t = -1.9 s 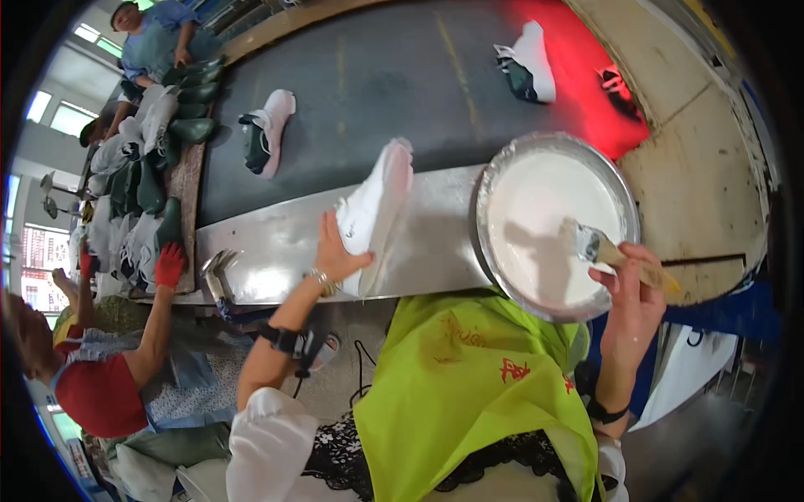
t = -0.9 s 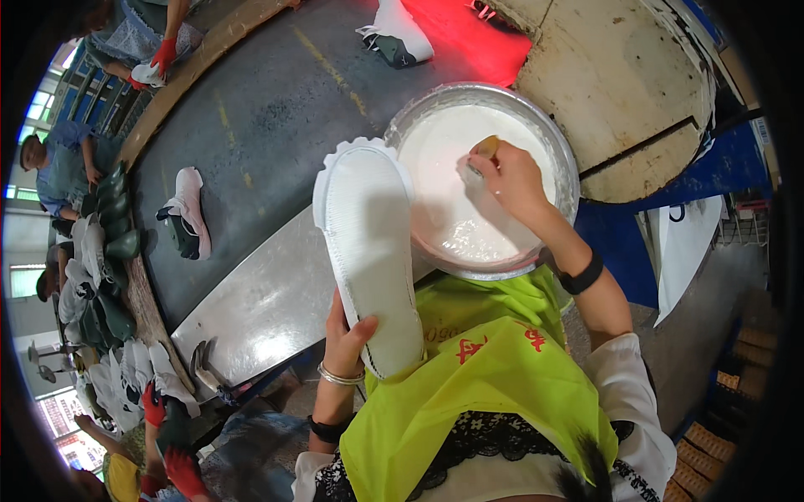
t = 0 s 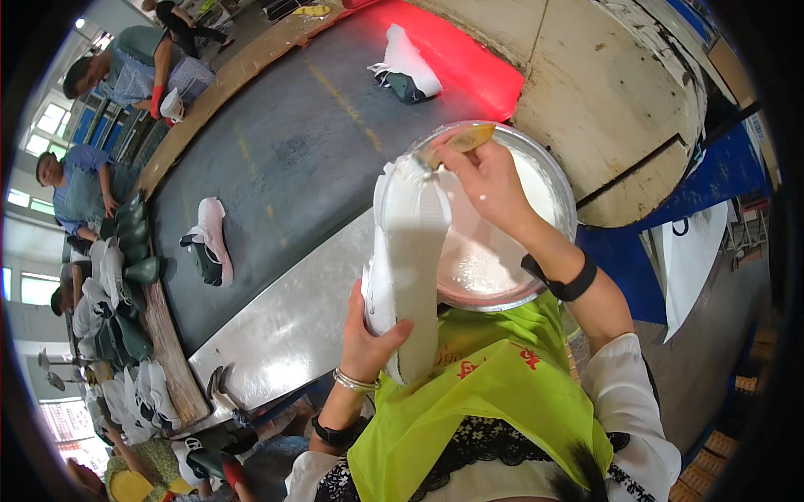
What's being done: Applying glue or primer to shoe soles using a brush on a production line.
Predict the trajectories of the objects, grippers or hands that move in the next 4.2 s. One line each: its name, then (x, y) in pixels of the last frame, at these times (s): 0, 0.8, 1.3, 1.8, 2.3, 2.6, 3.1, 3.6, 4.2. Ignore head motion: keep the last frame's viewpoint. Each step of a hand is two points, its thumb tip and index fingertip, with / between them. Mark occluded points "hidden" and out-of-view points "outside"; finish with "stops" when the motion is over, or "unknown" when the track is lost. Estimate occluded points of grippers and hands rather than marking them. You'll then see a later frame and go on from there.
wooden-handled glue brush: (450, 144) (467, 207) (471, 157) (451, 145) (475, 152) (481, 154) (487, 175) (454, 182) (450, 204)
white lasted shoe with anchor logo: (406, 266) (388, 256) (386, 262) (401, 275) (399, 272) (390, 264) (352, 280) (361, 258) (361, 254)
left hand: (408, 322)/(373, 276) (392, 309)/(356, 267) (386, 317)/(359, 270) (386, 336)/(362, 277) (389, 335)/(359, 273) (383, 329)/(340, 274) (358, 342)/(310, 295) (380, 319)/(319, 275) (377, 313)/(316, 272)
right hand: (444, 163)/(438, 158) (450, 223)/(442, 217) (469, 163)/(463, 161) (452, 153)/(448, 150) (470, 157)/(470, 156) (480, 159)/(480, 154) (482, 179)/(487, 180) (460, 170)/(447, 173) (453, 191)/(442, 192)

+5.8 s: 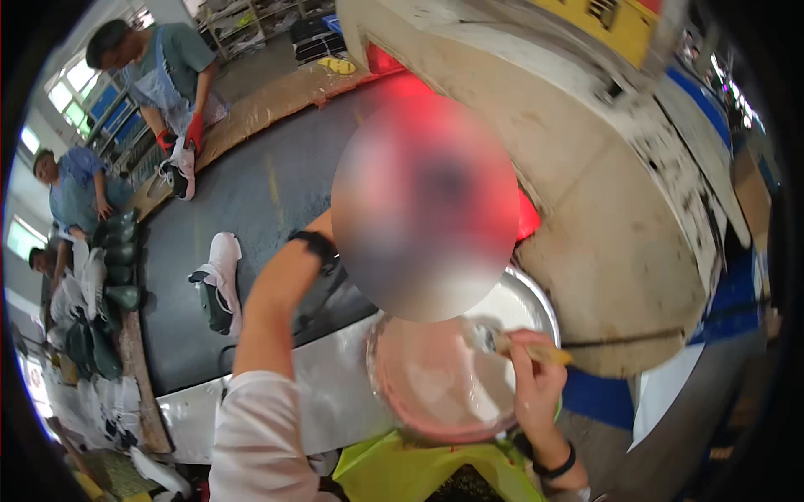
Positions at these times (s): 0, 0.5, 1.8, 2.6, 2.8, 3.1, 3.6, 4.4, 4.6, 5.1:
wooden-handled glue brush: (513, 344) (534, 326) (461, 387) (378, 371) (367, 370) (349, 414) (375, 386) (372, 350) (335, 375) (342, 396)
white lasted shoe with smooth toe: (237, 417) (237, 417) (316, 428) (331, 447) (327, 449) (318, 439) (336, 453) (348, 459) (341, 455) (337, 453)
left hand: (384, 182)/(348, 179) (396, 233)/(366, 201) (336, 430)/(286, 393) (349, 458)/(322, 408) (344, 457)/(316, 406) (330, 445)/(310, 394) (353, 462)/(333, 406) (367, 467)/(344, 410) (363, 464)/(338, 409) (357, 458)/(333, 406)
right hand: (513, 347)/(511, 341) (547, 327)/(540, 318) (472, 385)/(463, 370) (369, 369)/(366, 361) (357, 373)/(354, 358) (353, 415)/(342, 411) (369, 391)/(362, 388) (355, 345)/(362, 340) (333, 384)/(339, 371) (348, 396)/(335, 397)

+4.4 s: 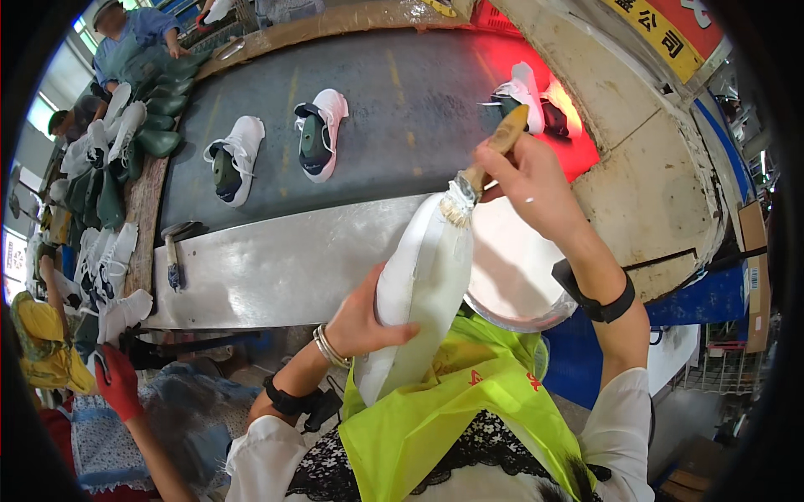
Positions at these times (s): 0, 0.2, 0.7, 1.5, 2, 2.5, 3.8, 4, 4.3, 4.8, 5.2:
wooden-handled glue brush: (485, 163) (452, 173) (454, 194) (456, 181) (464, 169) (542, 165) (610, 241) (604, 217) (601, 181) (539, 186) (515, 173)
white lasted shoe with smooth toe: (418, 291) (409, 289) (400, 289) (396, 293) (384, 296) (364, 235) (469, 88) (457, 92) (440, 122) (441, 228) (438, 249)
left hand: (413, 329)/(399, 263) (408, 325)/(390, 264) (401, 319)/(383, 262) (394, 317)/(375, 265) (378, 312)/(363, 266) (351, 228)/(341, 205) (453, 87)/(457, 88) (443, 80)/(441, 86) (411, 122)/(417, 119) (407, 253)/(416, 224) (409, 264)/(418, 237)
right hand: (478, 150)/(473, 158) (448, 180)/(455, 171) (453, 201)/(453, 188) (455, 198)/(452, 184) (459, 177)/(456, 163) (536, 166)/(534, 157) (613, 242)/(613, 238) (607, 219)/(606, 210) (606, 178)/(597, 173) (528, 187)/(530, 180) (505, 186)/(519, 176)

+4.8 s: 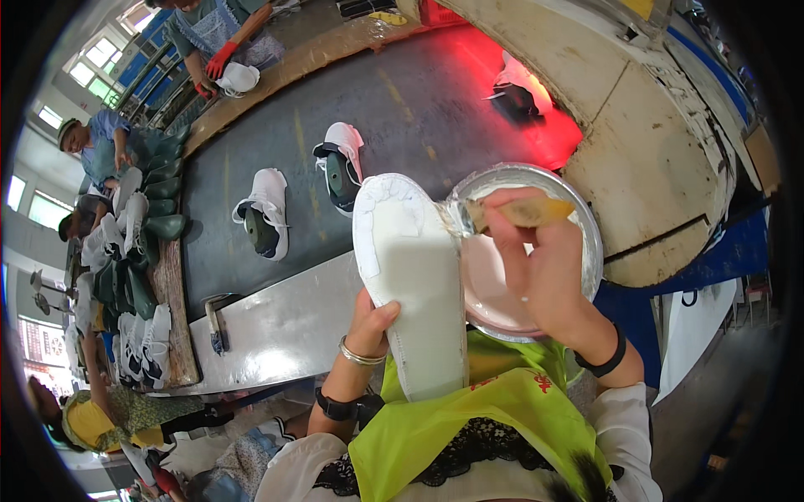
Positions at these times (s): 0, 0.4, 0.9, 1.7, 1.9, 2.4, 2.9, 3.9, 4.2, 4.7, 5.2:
wooden-handled glue brush: (502, 215) (472, 210) (490, 189) (523, 209) (564, 227) (602, 228) (580, 239) (556, 253) (521, 231) (540, 223) (486, 213)
white lasted shoe with smooth toe: (412, 282) (414, 297) (402, 301) (410, 259) (426, 131) (513, 98) stops
white lasted shoe with scalloped toe: (340, 164) (340, 164) (340, 164) (340, 164) (340, 164) (340, 164) (333, 165) (334, 293) (338, 287) (351, 291) (428, 290)
left hand: (395, 305)/(407, 265) (401, 312)/(413, 276) (387, 314)/(399, 279) (391, 255)/(386, 230) (414, 94)/(416, 109) (485, 100)/(458, 90) (349, 184)/(306, 173) (343, 324)/(289, 292) (344, 326)/(289, 287) (350, 323)/(335, 303) (421, 332)/(398, 298)
right hand: (491, 219)/(492, 210) (463, 228)/(477, 211) (475, 197)/(477, 191) (516, 213)/(519, 202) (561, 228)/(558, 219) (609, 229)/(601, 235) (587, 236)/(585, 229) (560, 250)/(556, 243) (518, 230)/(520, 228) (541, 221)/(540, 216) (486, 219)/(482, 208)

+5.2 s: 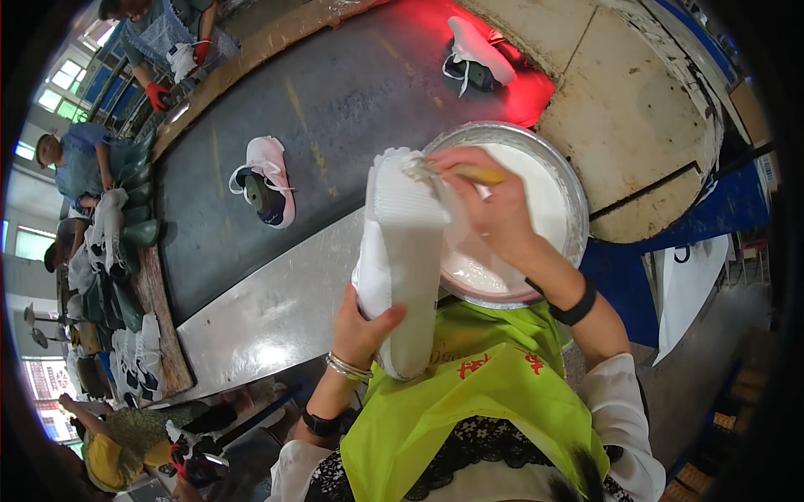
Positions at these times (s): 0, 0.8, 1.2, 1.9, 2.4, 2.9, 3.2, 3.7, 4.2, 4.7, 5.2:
wooden-handled glue brush: (452, 172) (468, 211) (454, 258) (484, 150) (508, 194) (510, 169) (511, 167) (504, 181) (534, 166) (469, 148) (486, 119)
white lasted shoe with scalloped toe: (401, 261) (395, 247) (405, 239) (433, 262) (415, 242) (456, 241) (455, 238) (468, 230) (471, 228) (464, 256) (483, 263)
left hand: (399, 307)/(374, 273) (399, 298)/(370, 259) (400, 290)/(367, 252) (388, 311)/(368, 264) (375, 302)/(355, 263) (395, 309)/(372, 254) (387, 299)/(366, 253) (374, 288)/(372, 257) (376, 287)/(372, 253) (402, 302)/(377, 253) (404, 306)/(381, 255)
right hand: (453, 178)/(447, 167) (463, 204)/(460, 199) (452, 258)/(445, 247) (480, 155)/(480, 152) (505, 197)/(508, 192) (495, 172)/(495, 166) (510, 178)/(505, 173) (517, 176)/(503, 173) (529, 160)/(519, 154) (462, 142)/(453, 145) (482, 117)/(481, 118)

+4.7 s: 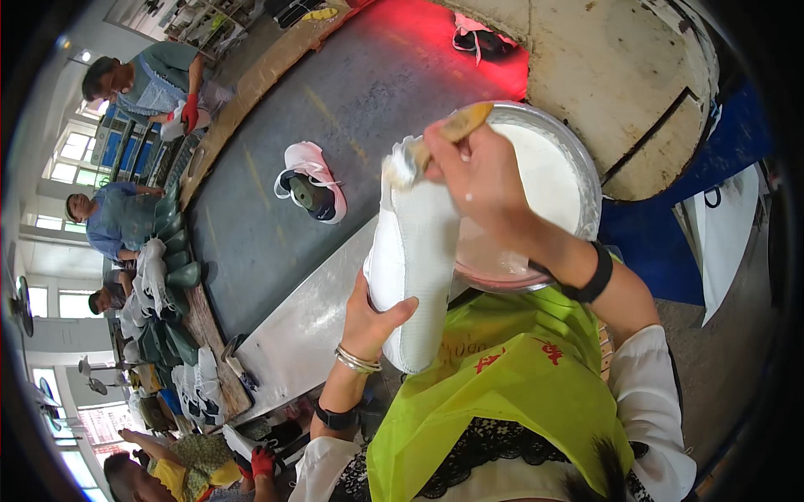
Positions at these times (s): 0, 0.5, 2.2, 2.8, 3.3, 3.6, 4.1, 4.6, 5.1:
wooden-handled glue brush: (436, 142) (449, 107) (559, 156) (537, 172) (524, 189) (496, 162) (495, 156) (510, 157) (452, 193)
white lasted shoe with scalloped toe: (415, 257) (425, 260) (437, 53) (440, 45) stops
white lasted shoe with scalloped toe: (312, 183) (312, 183) (312, 183) (288, 186) (295, 204) (337, 276) (343, 295) (379, 248) (417, 236)
left hand: (413, 302)/(388, 259) (415, 305)/(391, 260) (449, 52)/(417, 65) (330, 198)/(286, 209) (310, 197)/(320, 206) (361, 314)/(368, 294) (370, 330)/(360, 310) (394, 308)/(381, 273) (434, 288)/(402, 247)
right hand: (423, 139)/(423, 142) (443, 107)/(446, 107) (562, 155)/(560, 152) (543, 170)/(538, 161) (527, 184)/(520, 178) (491, 164)/(490, 159) (491, 154)/(490, 149) (507, 158)/(513, 156) (447, 198)/(440, 189)

